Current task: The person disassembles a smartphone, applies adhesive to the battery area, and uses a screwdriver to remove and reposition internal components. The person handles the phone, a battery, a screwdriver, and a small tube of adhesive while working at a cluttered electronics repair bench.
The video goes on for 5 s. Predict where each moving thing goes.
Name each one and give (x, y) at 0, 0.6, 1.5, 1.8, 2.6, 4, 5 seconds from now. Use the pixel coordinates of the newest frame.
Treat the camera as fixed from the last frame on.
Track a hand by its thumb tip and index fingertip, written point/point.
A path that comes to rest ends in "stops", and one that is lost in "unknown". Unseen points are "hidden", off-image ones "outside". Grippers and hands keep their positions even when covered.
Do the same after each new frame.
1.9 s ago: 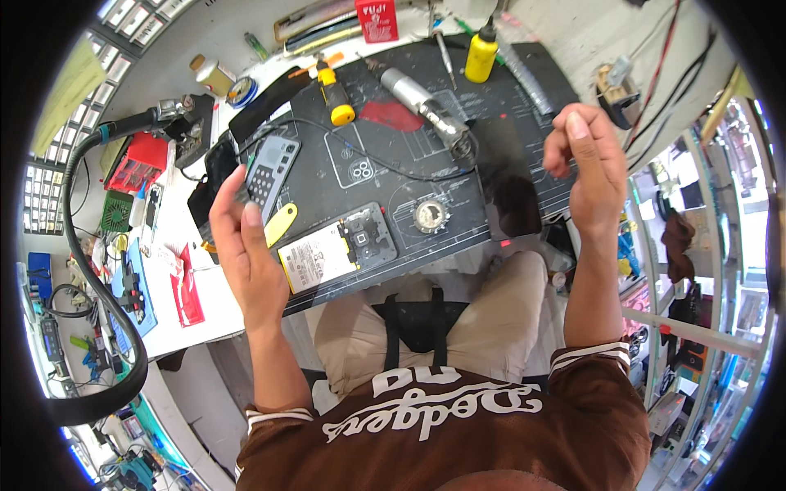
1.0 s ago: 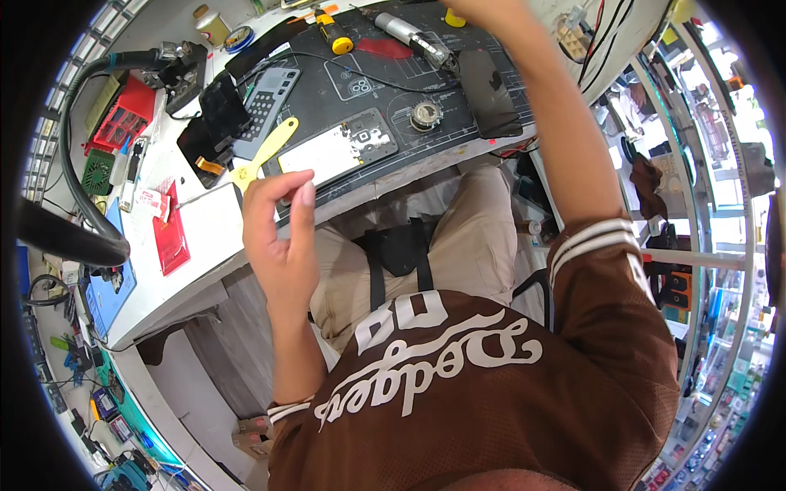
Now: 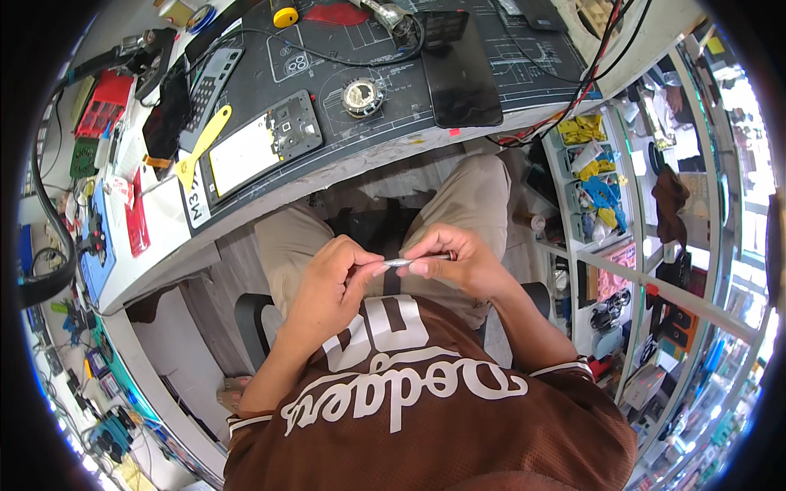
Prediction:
slim silver precision screwdriver: (415, 260) (436, 241) (428, 239) (428, 241) (418, 221) (229, 99) (231, 119)
left hand: (381, 268)/(376, 265) (281, 267)/(284, 291) (366, 118)/(359, 107) (363, 117)/(356, 105) (302, 204)/(294, 192) (263, 106)/(266, 98) (284, 173)/(254, 111)
right hand: (415, 266)/(408, 260) (428, 251)/(420, 243) (421, 244)/(410, 244) (420, 244)/(410, 244) (421, 236)/(406, 211) (264, 70)/(265, 54) (247, 83)/(262, 74)

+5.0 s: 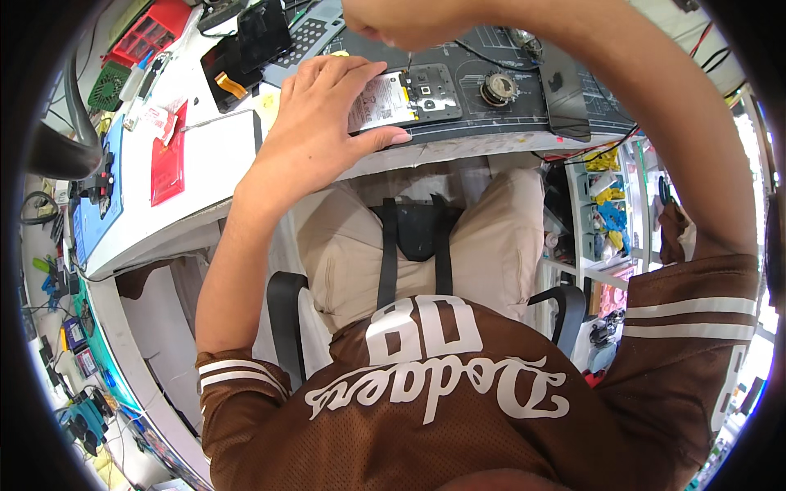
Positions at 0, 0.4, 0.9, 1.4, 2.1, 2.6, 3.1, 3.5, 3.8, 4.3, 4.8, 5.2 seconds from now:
left hand: (396, 136)/(378, 66) (397, 135)/(380, 67) (401, 135)/(383, 66) (400, 134)/(382, 65) (398, 133)/(382, 66) (401, 134)/(382, 65) (396, 134)/(381, 66) (395, 134)/(377, 67) (395, 134)/(382, 66) (395, 134)/(380, 65) (400, 136)/(378, 67) (424, 98)/(422, 69)
right hand: (422, 31)/(421, 31) (422, 42)/(419, 34) (442, 38)/(436, 33) (443, 39)/(438, 34) (440, 33)/(438, 29) (422, 42)/(419, 23) (425, 34)/(426, 24) (430, 38)/(427, 25) (424, 39)/(423, 29) (424, 42)/(416, 35) (418, 46)/(411, 38) outside

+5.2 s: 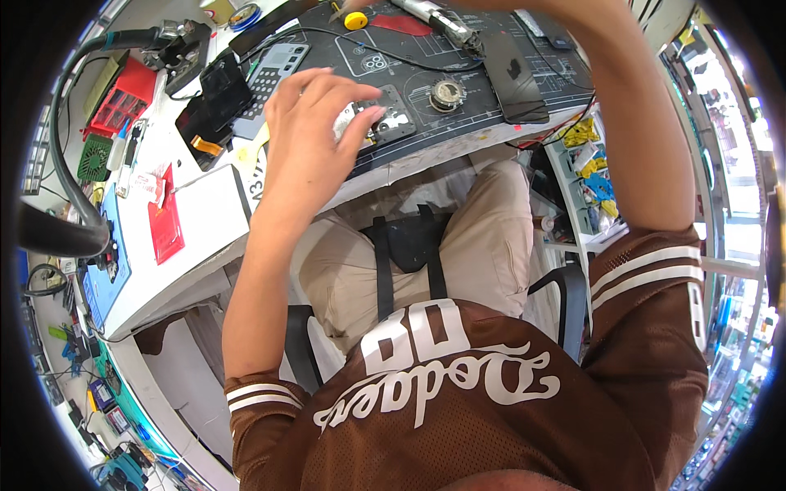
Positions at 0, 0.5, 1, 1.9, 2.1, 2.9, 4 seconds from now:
slim silver precision screwdriver: hidden (577, 88) (481, 110) (427, 74) (455, 66) (462, 202) (444, 178)
left hand: (367, 127)/(358, 100) (422, 114)/(427, 102) (368, 116)/(380, 102) (313, 91)/(326, 70) (379, 164)/(382, 165) (382, 222)/(389, 225) (387, 196)/(391, 186)
right hand: (364, 3)/(391, 1) (582, 93)/(578, 90) (477, 122)/(467, 98) (426, 72)/(429, 71) (457, 70)/(457, 69) (459, 211)/(451, 197) (456, 184)/(441, 169)

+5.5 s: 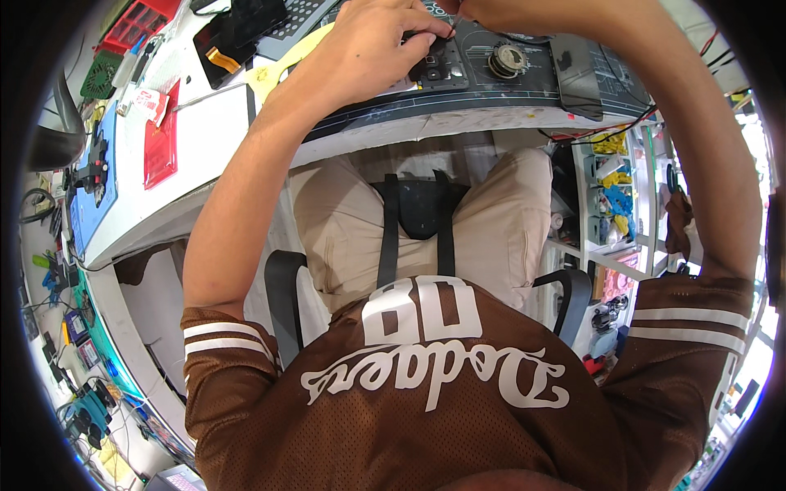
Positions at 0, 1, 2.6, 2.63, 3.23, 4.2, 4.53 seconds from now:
slim silver precision screwdriver: (456, 17) hidden hidden hidden hidden (618, 113) (596, 109)
left hand: (426, 37)/(440, 29) (341, 126)/(316, 76) (337, 121)/(307, 71) (337, 121)/(307, 70) (337, 114)/(305, 67) (496, 77)/(500, 67) (495, 71)/(496, 61)
right hand: (481, 9)/(491, 4) (483, 5)/(496, 4) (463, 15)/(469, 8) (463, 14)/(469, 8) (458, 10)/(458, 4) (623, 101)/(625, 122) (601, 96)/(604, 115)

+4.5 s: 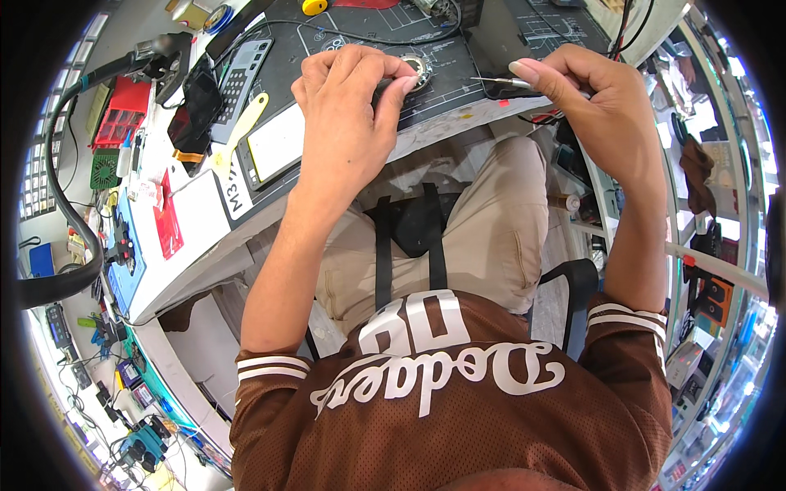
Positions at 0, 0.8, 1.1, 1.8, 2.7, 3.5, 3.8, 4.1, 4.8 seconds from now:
slim silver precision screwdriver: (526, 85) (482, 82) (435, 96) (410, 99) (320, 33) (330, 66) (328, 73) (336, 66) hidden
left hand: (406, 87)/(403, 77) (319, 80)/(351, 68) (284, 116)/(321, 89) (255, 127)/(287, 87) (313, 66)/(305, 56) (323, 90)/(333, 73) (340, 115)/(321, 78) (340, 150)/(305, 95) (346, 144)/(306, 96)
right hand: (519, 68)/(543, 87) (478, 98)/(469, 79) (443, 121)/(427, 79) (410, 122)/(392, 84) (323, 20)/(345, 11) (322, 56)/(338, 35) (316, 54)/(328, 39) (327, 43)/(309, 40) (347, 56)/(359, 30)

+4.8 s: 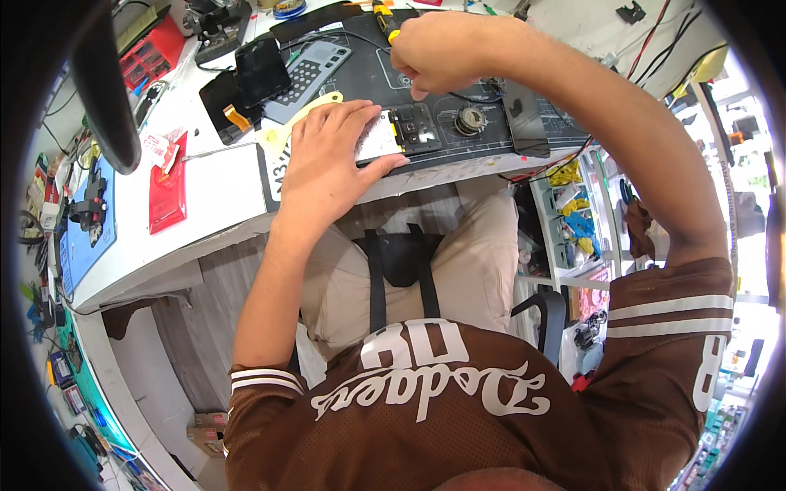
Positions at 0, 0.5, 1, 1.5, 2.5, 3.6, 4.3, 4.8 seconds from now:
slim silver precision screwdriver: hidden hidden hidden hidden (575, 132) (510, 104) (489, 95) (507, 102)
left hand: (396, 162)/(374, 109) (395, 160)/(374, 108) (386, 162)/(370, 110) (387, 164)/(366, 111) (462, 132)/(463, 125) (444, 69)/(460, 74) (397, 84)/(404, 69) (390, 92)/(396, 78)
right hand: (419, 90)/(433, 73) (428, 80)/(423, 66) (426, 78)/(412, 67) (415, 78)/(407, 70) (583, 144)/(579, 139) (509, 115)/(511, 103) (507, 87)/(473, 104) (484, 112)/(476, 84)

